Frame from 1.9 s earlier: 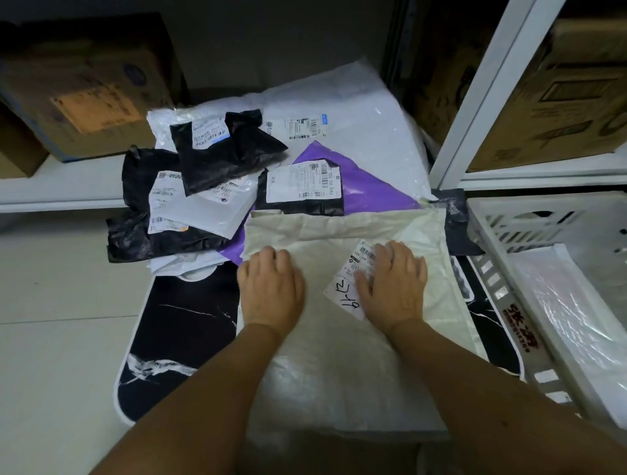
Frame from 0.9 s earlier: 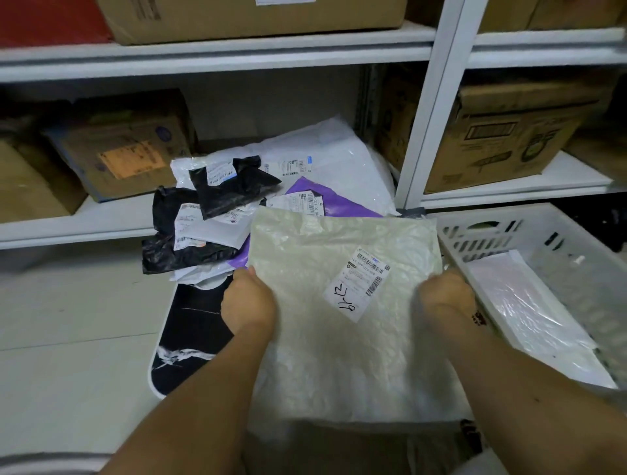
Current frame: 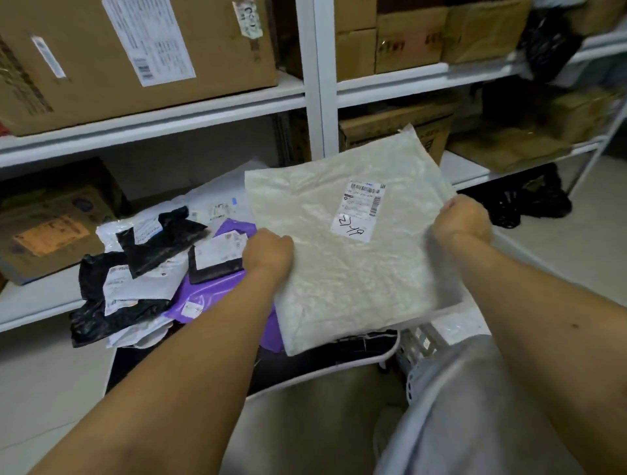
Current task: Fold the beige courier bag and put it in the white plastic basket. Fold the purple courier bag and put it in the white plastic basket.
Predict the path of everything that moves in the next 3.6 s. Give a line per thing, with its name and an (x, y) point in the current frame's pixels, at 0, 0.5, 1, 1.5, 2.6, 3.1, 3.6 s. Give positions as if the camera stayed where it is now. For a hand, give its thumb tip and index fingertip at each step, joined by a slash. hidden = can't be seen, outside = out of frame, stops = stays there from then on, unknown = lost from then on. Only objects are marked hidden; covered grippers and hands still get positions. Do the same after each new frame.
beige courier bag: (358, 240) (426, 281) (469, 307) (466, 322) (450, 299) stops
purple courier bag: (223, 286) (223, 286) (223, 286) (223, 286) (223, 286) (267, 280) (269, 287)

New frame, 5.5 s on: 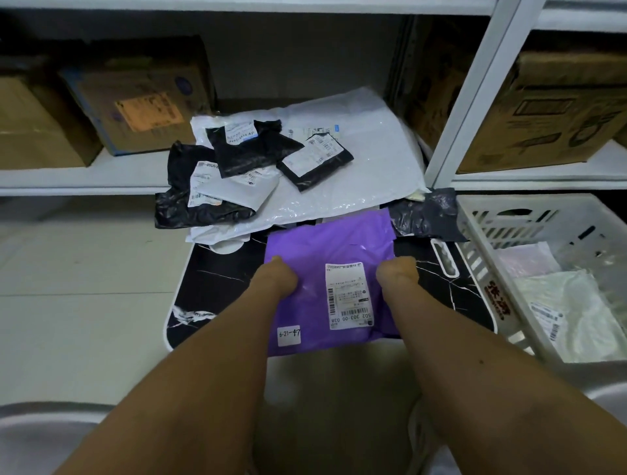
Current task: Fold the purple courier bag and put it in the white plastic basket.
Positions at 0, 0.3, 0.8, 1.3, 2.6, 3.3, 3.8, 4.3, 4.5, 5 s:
purple courier bag: (330, 282) (330, 278) (333, 280) (333, 279) (333, 290) (333, 289) (335, 285) (336, 286) (334, 290) (332, 294)
left hand: (283, 272)/(275, 263) (307, 275)/(295, 257) (322, 317)/(310, 289) (326, 302)/(316, 292) (324, 266)/(311, 244) (316, 275)/(300, 252) (328, 324)/(321, 295) (325, 295)/(314, 279) (321, 285)/(313, 279) (318, 265)/(312, 250)
right hand: (387, 267)/(399, 266) (374, 266)/(392, 239) (328, 335)/(337, 322) (336, 303)/(338, 298) (331, 264)/(336, 247) (347, 268)/(358, 246) (338, 341)/(344, 326) (329, 299)/(332, 283) (329, 290)/(328, 267) (323, 271)/(317, 254)

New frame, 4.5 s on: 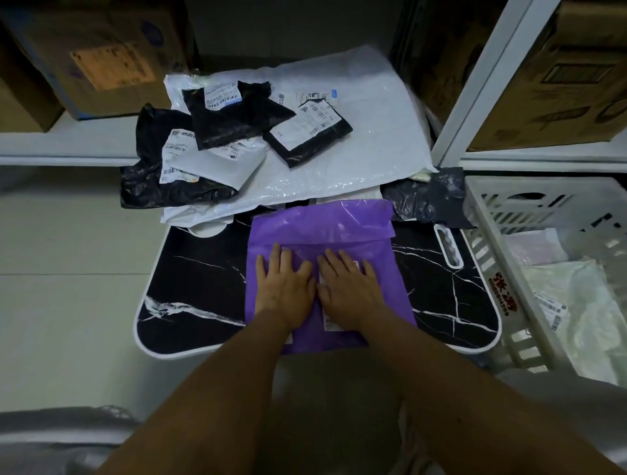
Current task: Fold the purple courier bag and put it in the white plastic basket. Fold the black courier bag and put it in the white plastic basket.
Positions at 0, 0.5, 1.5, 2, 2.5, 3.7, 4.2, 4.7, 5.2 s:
purple courier bag: (326, 276) (323, 273) (324, 277) (329, 311) (463, 268) (568, 347) (554, 362) (575, 331) (575, 331)
left hand: (312, 274)/(303, 267) (308, 252)/(303, 235) (276, 267)/(256, 247) (259, 296)/(242, 281) (370, 237)/(363, 237) (529, 353)/(518, 349) (562, 330)/(550, 319) (560, 282)/(553, 273) (363, 200)/(361, 195)
right hand: (319, 280)/(320, 254) (314, 259)/(308, 239) (375, 263)/(389, 251) (386, 291)/(402, 275) (513, 216)/(514, 209) (551, 356)/(589, 351) (482, 376)/(508, 347) (537, 288)/(560, 275) (421, 202)/(428, 206)

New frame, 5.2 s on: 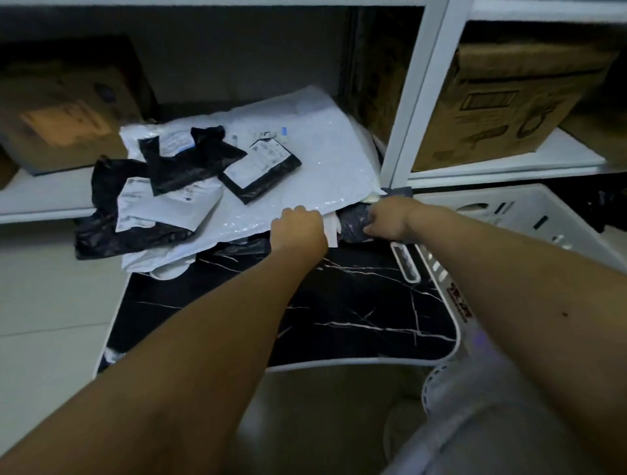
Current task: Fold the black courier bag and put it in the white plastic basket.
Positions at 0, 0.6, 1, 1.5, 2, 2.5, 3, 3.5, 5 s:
small flat black courier bag with white label: (260, 169) (256, 165) (304, 219) (293, 299) (286, 302) (287, 300) (287, 301) (286, 302) (291, 299)
left hand: (310, 228)/(309, 223) (246, 225)/(244, 191) (285, 278)/(301, 247) (267, 323)/(268, 303) (287, 339)/(281, 303) (281, 313)/(274, 284) (289, 310)/(278, 289) (278, 300)/(259, 279) (287, 309)/(282, 303)
right hand: (365, 224)/(374, 226) (281, 210)/(276, 217) (298, 239)/(301, 239) (311, 305)/(324, 301) (280, 351)/(289, 306) (283, 302)/(283, 287) (283, 305)/(287, 285) (284, 294)/(289, 271) (288, 308)/(295, 294)

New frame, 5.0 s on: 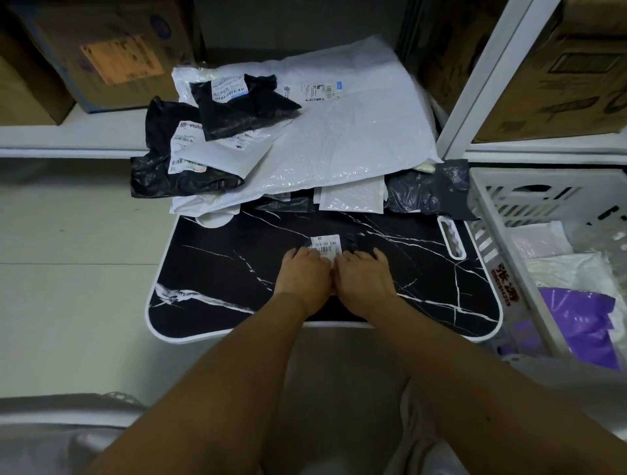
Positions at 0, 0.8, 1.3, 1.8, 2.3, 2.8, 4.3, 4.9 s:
small flat black courier bag with white label: (333, 261) (329, 262) (345, 254) (612, 210) outside outside hidden hidden
left hand: (331, 269)/(325, 263) (321, 263)/(290, 243) (314, 270)/(309, 257) (529, 237)/(539, 211) (598, 344)/(615, 322) (583, 348)/(600, 333) (231, 139)/(226, 126) (232, 126)/(225, 89)
right hand: (331, 268)/(338, 256) (334, 257)/(355, 240) (355, 265)/(356, 265) (576, 218)/(579, 215) outside outside (296, 153)/(289, 158) (285, 136)/(276, 143)

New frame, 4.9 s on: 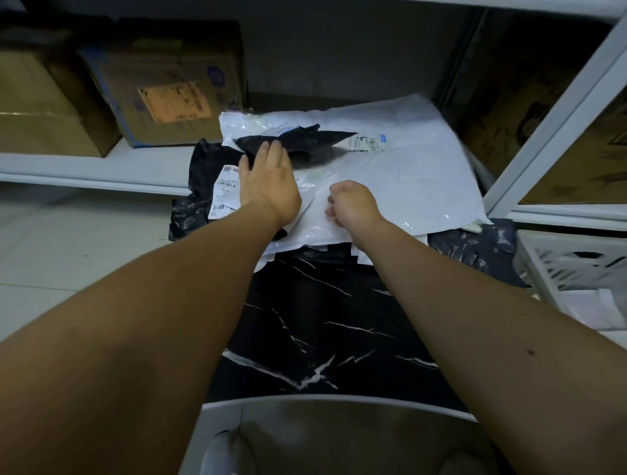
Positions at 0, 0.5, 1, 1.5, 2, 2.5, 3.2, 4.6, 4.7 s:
crumpled black courier bag with blue-white label: (292, 144) (392, 237) (377, 310) (368, 320) (360, 315) (359, 309) (356, 309) (356, 317) (354, 315)
left hand: (282, 178)/(278, 141) (381, 308)/(424, 274) (360, 396)/(342, 391) (355, 356)/(344, 341) (358, 373)/(353, 330) (361, 347)/(358, 306) (356, 306)/(350, 279) (350, 362)/(334, 322) (351, 351)/(333, 325)
right hand: (335, 191)/(324, 196) (436, 230)/(424, 240) (391, 349)/(390, 346) (410, 332)/(430, 309) (362, 375)/(364, 362) (367, 344)/(368, 311) (368, 306)/(368, 293) (359, 365)/(358, 335) (359, 354)/(359, 341)

